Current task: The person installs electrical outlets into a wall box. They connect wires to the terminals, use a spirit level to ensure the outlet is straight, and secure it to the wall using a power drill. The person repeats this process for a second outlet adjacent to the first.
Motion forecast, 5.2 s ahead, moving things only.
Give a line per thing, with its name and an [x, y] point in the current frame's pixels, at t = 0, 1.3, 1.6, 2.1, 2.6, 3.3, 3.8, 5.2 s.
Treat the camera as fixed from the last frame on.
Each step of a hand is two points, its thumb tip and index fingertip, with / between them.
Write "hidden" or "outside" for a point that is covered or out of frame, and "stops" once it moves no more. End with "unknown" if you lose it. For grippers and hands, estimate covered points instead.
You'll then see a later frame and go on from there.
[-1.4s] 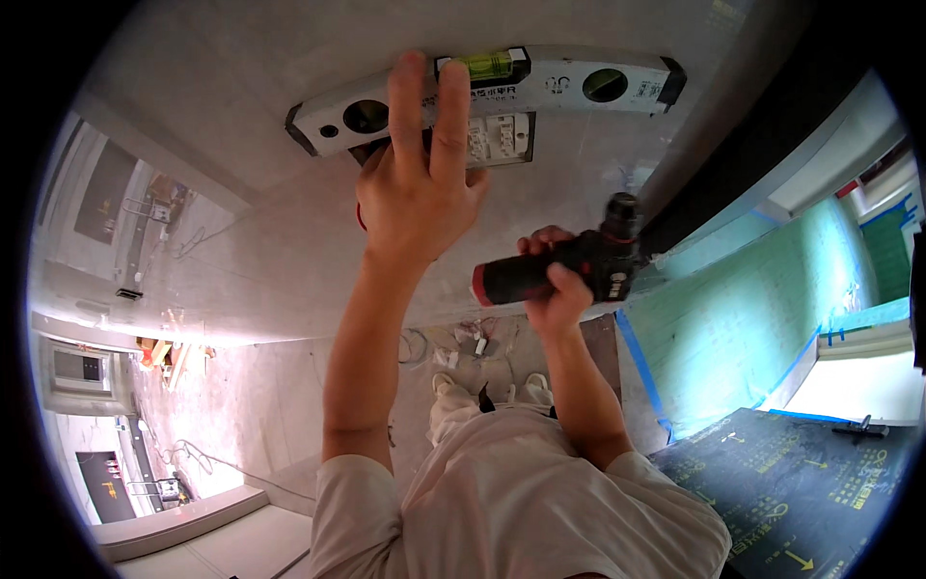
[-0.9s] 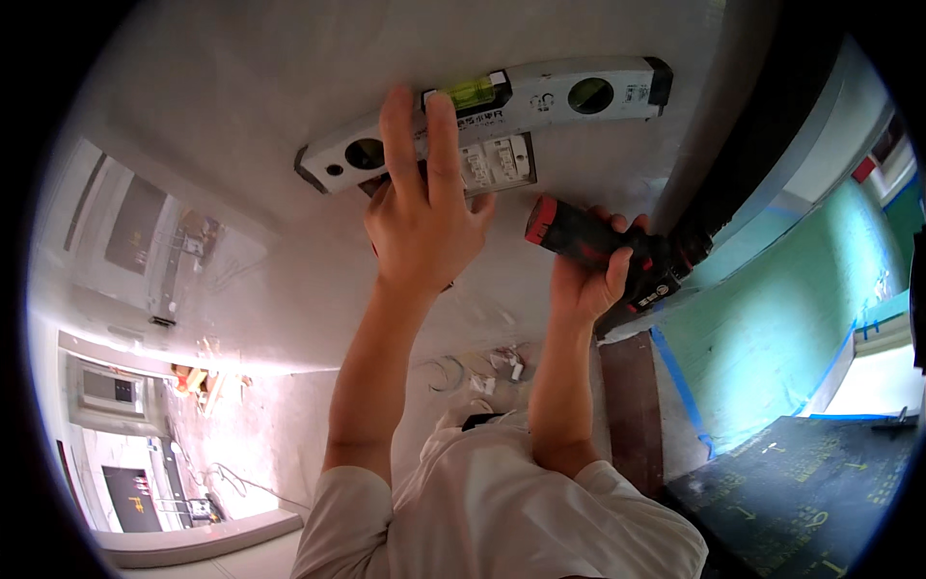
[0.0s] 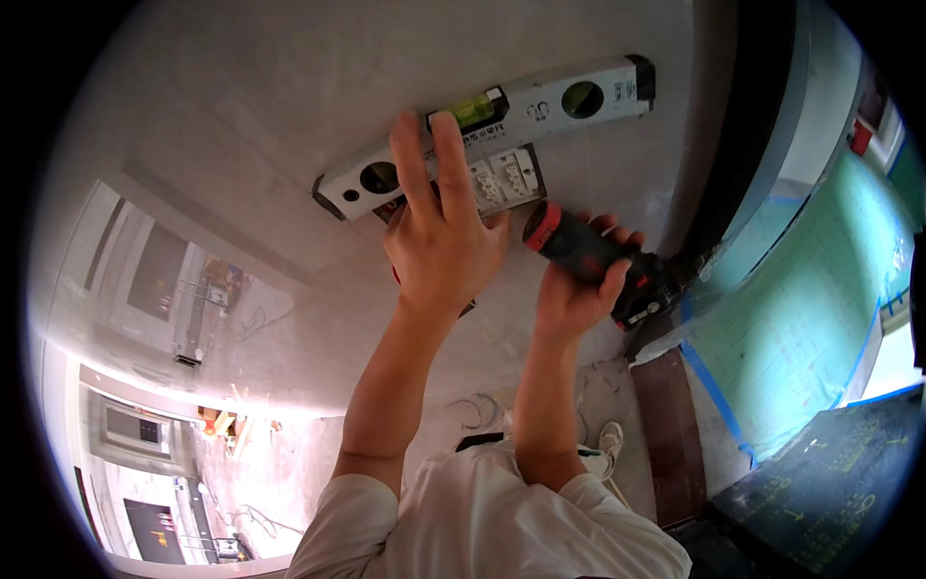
black and red cordless drill: [625, 275] [626, 266] [630, 266] [658, 295] [629, 325] [598, 305] [599, 314] [572, 291]
right hand: [627, 270]/[643, 240] [630, 265]/[637, 232] [634, 261]/[640, 228] [624, 292]/[648, 252] [584, 379]/[586, 327] [562, 361]/[553, 321] [567, 376]/[554, 332] [557, 361]/[553, 314]

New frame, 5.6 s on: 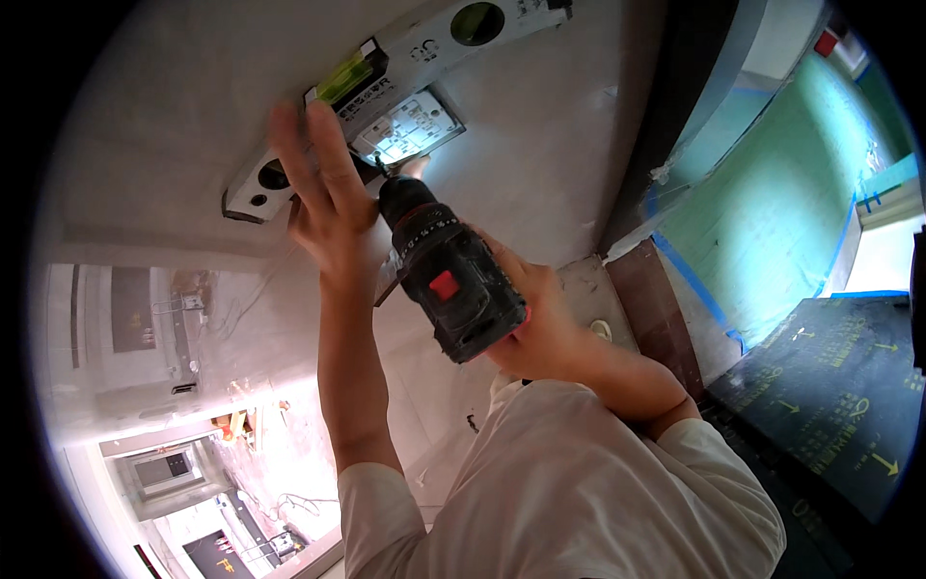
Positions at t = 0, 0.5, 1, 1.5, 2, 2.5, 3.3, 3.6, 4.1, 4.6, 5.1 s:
silver spirit level: [362, 91] [355, 94] [358, 93] [361, 92] [360, 90] [355, 94] [357, 100] [362, 94] [188, 314] [486, 381] [493, 359]
black and red cordless drill: [449, 275] [409, 267] [392, 264] [395, 273] [485, 280] [508, 231] [474, 172] [498, 217] [587, 307] [567, 356] [587, 341]
left hand: [424, 144]/[315, 104] [418, 147]/[313, 110] [429, 147]/[312, 110] [344, 139]/[314, 108] [411, 153]/[324, 107] [417, 149]/[311, 109] [393, 152]/[306, 119] [354, 142]/[313, 115] [264, 347]/[202, 355] [495, 375]/[498, 379] [505, 357]/[500, 361]
right hand: [454, 323]/[463, 219] [436, 332]/[451, 222] [450, 328]/[454, 224] [438, 328]/[450, 222] [482, 320]/[487, 235] [499, 290]/[496, 219] [502, 291]/[508, 189] [507, 284]/[513, 192] [560, 324]/[551, 280] [603, 387]/[594, 365] [593, 366]/[593, 347]

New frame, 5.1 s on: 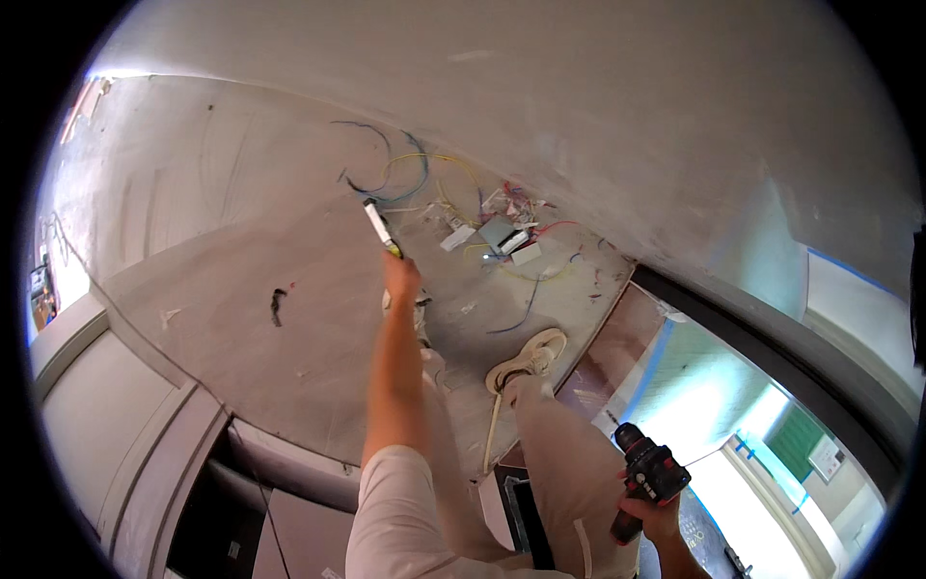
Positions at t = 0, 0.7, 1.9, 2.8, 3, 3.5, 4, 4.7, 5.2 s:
silver spirit level: [396, 255] [414, 279] stops
right hand: [619, 503]/[633, 467] outside unknown

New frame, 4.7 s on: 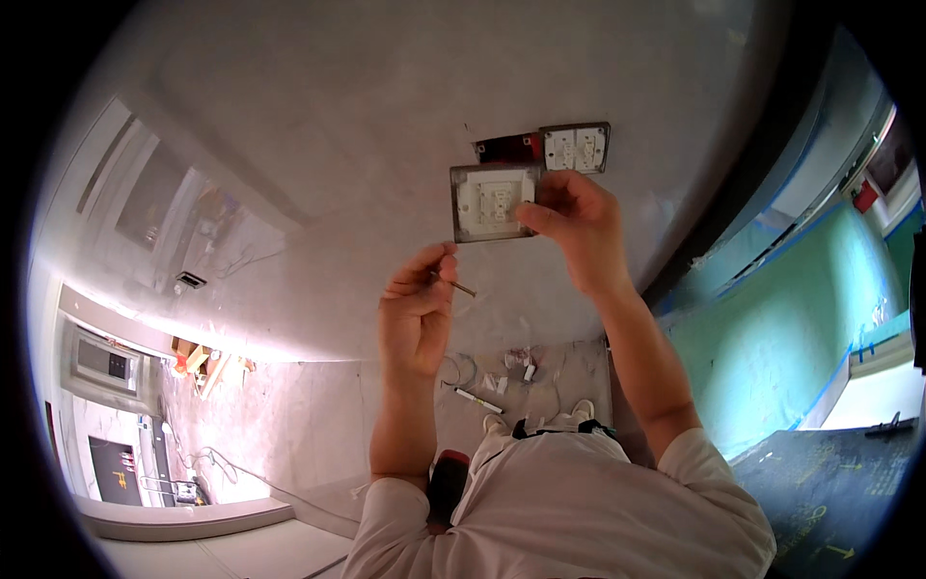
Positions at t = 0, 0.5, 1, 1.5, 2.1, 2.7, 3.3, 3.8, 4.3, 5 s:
square outlet with red wires: [496, 203] [506, 197] [511, 201] [506, 223] [509, 237] [512, 210] [510, 184] [501, 199] [496, 192] [510, 181]
long metal screw: hidden hidden hidden hidden [537, 222] [543, 188] hidden hidden hidden hidden
long metal screw: [456, 285] [453, 277] [475, 222] [476, 244] [486, 225] hidden hidden hidden hidden hidden
left hand: [441, 286]/[434, 254] [443, 258]/[440, 232] [474, 247]/[470, 231] [474, 258]/[473, 255] [496, 250]/[473, 237] [499, 218]/[490, 204] [496, 196]/[485, 184] [488, 207]/[479, 197] [485, 203]/[478, 189] [498, 192]/[486, 180]
right hand: [523, 210]/[529, 190] [532, 203]/[538, 183] [536, 207]/[542, 186] [529, 235]/[538, 213] [534, 252]/[544, 235] [540, 224]/[547, 210] [539, 193]/[551, 181] [522, 209]/[531, 168] [518, 208]/[509, 161] [531, 187]/[541, 166]

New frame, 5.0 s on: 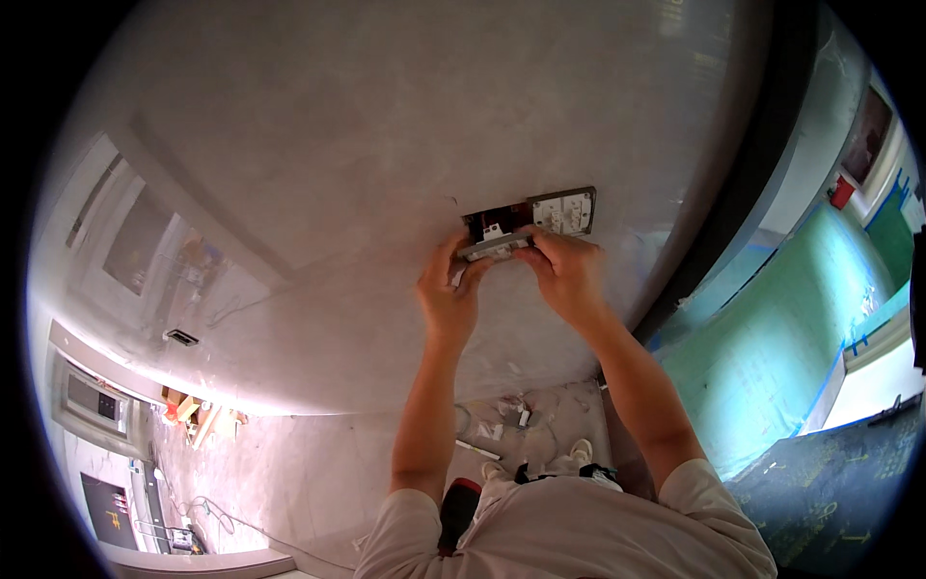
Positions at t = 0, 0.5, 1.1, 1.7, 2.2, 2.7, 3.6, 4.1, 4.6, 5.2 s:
black and red cordless drill: [457, 512] [467, 508] [539, 447] [564, 358] [564, 351] [545, 354] [549, 355] [566, 351] [564, 353] [558, 368]
left hand: [485, 257]/[473, 246] [481, 260]/[472, 249] [473, 257]/[464, 246] [479, 255]/[469, 243] [477, 256]/[463, 243] [480, 268]/[466, 256] [478, 264]/[469, 247] [474, 270]/[471, 254] [476, 271]/[471, 256] [469, 274]/[466, 258]
right hand: [518, 251]/[526, 229] [490, 514]/[457, 494] [545, 460]/[541, 423] [534, 380]/[545, 359] [535, 366]/[541, 355] [519, 379]/[533, 337] [529, 364]/[530, 335] [521, 381]/[543, 346] [520, 382]/[540, 347] [525, 387]/[534, 357]

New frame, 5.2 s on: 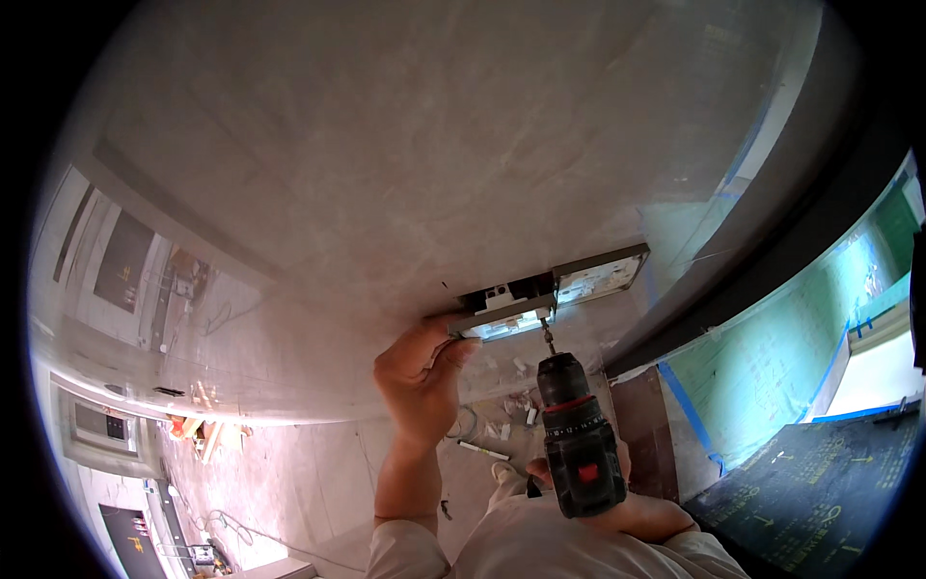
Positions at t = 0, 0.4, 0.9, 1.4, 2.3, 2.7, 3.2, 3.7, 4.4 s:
black and red cordless drill: [579, 441] [577, 446] [579, 440] [574, 436] [587, 424] [546, 449] [546, 454] [549, 457] [536, 462]
square outlet with red wires: [505, 318] [501, 320] [501, 315] [498, 311] [506, 307] [513, 307] [514, 309] [524, 312] [516, 317]
right hand: [542, 467]/[551, 427] [546, 466]/[555, 421] [553, 461]/[559, 409] [561, 457]/[560, 400] [540, 474]/[559, 423] [517, 477]/[538, 406] [517, 476]/[539, 408] [518, 490]/[538, 425] [517, 487]/[541, 406]

